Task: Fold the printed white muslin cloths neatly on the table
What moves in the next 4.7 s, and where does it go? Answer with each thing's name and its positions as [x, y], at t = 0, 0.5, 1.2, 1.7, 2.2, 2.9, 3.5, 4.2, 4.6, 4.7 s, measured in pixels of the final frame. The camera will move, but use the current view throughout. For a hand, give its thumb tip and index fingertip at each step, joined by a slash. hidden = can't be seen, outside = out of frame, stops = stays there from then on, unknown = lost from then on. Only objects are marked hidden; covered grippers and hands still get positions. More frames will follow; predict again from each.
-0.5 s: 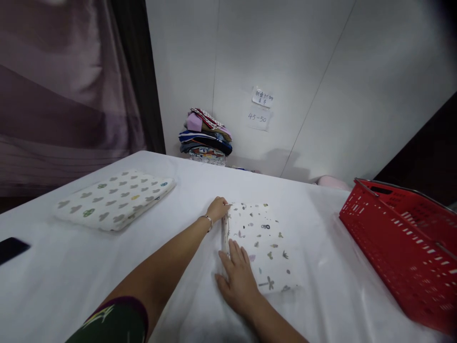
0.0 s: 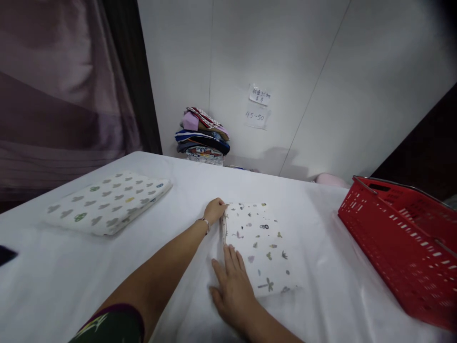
left hand: [225, 206]/[224, 208] [235, 211]/[235, 204] [238, 226]/[240, 219] [225, 229]/[225, 222] [232, 253]/[225, 240] [229, 253]/[225, 245] [228, 257]/[226, 249] stops
right hand: [211, 290]/[212, 261] [210, 290]/[210, 261] [205, 309]/[205, 275] [258, 283]/[254, 260] [283, 260]/[287, 242] [234, 274]/[231, 254] [234, 239]/[226, 229] [231, 207]/[228, 208] [230, 205]/[225, 204] [229, 206]/[224, 203]

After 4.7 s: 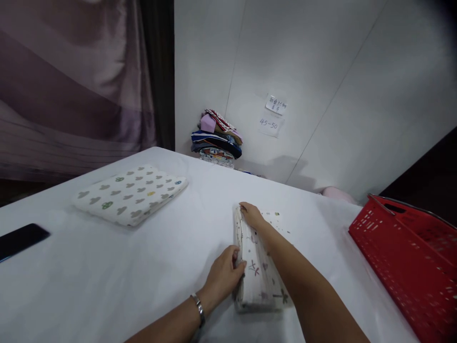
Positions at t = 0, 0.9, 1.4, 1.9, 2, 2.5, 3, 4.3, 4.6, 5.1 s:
white muslin cloth with small plant print: [264, 252] [265, 253] [269, 251] [266, 258] [266, 258] [269, 263] [267, 262] [262, 259] stops
left hand: [243, 263]/[241, 255] [243, 261]/[241, 254] [246, 257]/[239, 248] [241, 263]/[233, 242] [242, 264]/[232, 246] [224, 301]/[225, 300] [224, 308]/[226, 305] [239, 269]/[244, 263] stops
right hand: [243, 209]/[237, 206] [264, 223]/[260, 214] [297, 266]/[301, 254] [295, 287]/[299, 265] [297, 289]/[299, 266] [238, 311]/[235, 292] [243, 302]/[233, 292] [245, 212]/[240, 209] stops

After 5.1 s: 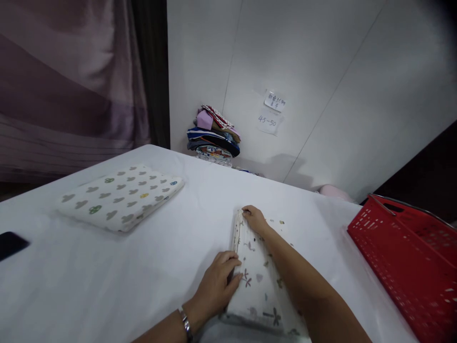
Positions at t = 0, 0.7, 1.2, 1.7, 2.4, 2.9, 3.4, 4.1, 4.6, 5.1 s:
white muslin cloth with small plant print: [263, 263] [263, 263] [263, 263] [262, 262] [262, 261] [263, 261] [266, 261] [266, 259] [278, 266] [278, 266]
left hand: [239, 275]/[244, 268] [240, 274]/[243, 267] [239, 275]/[243, 268] [241, 276]/[243, 283] [240, 274]/[242, 283] [240, 273]/[242, 282] [240, 266]/[243, 263] [250, 247]/[240, 243] [257, 260]/[252, 261] [260, 259]/[254, 261]
right hand: [244, 214]/[241, 210] [245, 214]/[242, 212] [243, 211]/[242, 211] [241, 210]/[239, 210] [238, 221]/[238, 211] [247, 224]/[249, 213] [288, 259]/[291, 243] [296, 266]/[296, 253] [303, 268]/[297, 264] [297, 258]/[294, 260]

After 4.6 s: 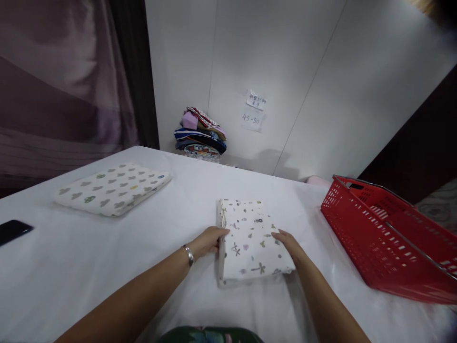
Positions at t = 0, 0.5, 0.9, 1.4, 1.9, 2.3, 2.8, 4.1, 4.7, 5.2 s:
white muslin cloth with small plant print: [251, 235] [251, 237] [253, 237] [256, 237] [257, 237] [256, 237] [257, 237] [253, 237] [239, 228] [237, 231]
left hand: [231, 231]/[229, 234] [233, 230]/[231, 234] [239, 234]/[239, 238] [231, 230]/[235, 231] [233, 221]/[233, 225] [235, 224]/[231, 224] [233, 225]/[228, 223] [234, 223]/[229, 222] [219, 212]/[210, 209] [221, 228]/[208, 219]
right hand: [271, 235]/[268, 234] [267, 229]/[267, 232] [269, 224]/[268, 218] [238, 243]/[235, 237] [239, 235]/[237, 231] [238, 234]/[233, 234] [239, 234]/[238, 240] [273, 230]/[275, 222] [263, 245]/[268, 232] [232, 271]/[226, 256]

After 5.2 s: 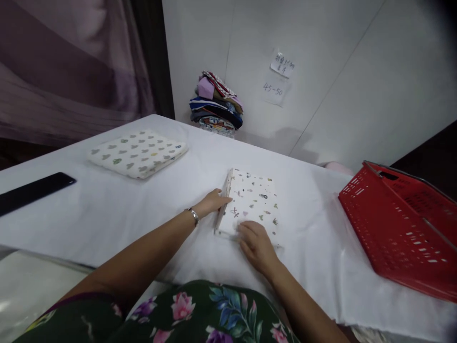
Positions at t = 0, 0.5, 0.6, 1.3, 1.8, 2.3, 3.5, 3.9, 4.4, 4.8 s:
left hand: [234, 200]/[222, 191] [231, 203]/[222, 194] [230, 203]/[222, 194] [226, 203]/[221, 194] stops
right hand: [243, 239]/[239, 226] [229, 231]/[224, 225] [230, 231]/[223, 225] [237, 222]/[231, 218] [236, 194]/[231, 184] [232, 183]/[229, 176] [234, 172]/[230, 171] stops

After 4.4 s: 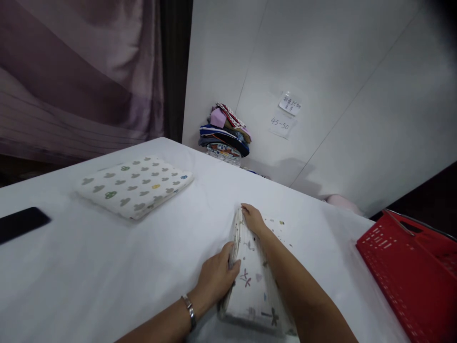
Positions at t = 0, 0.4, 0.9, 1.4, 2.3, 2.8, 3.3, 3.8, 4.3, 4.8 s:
right hand: [243, 210]/[239, 206] [244, 210]/[239, 207] [243, 209]/[239, 208] [242, 209]/[237, 208] [255, 213]/[252, 213] [252, 212]/[249, 210] [249, 211]/[246, 211] [248, 210]/[246, 211] [250, 211]/[247, 208] [256, 218]/[256, 211]

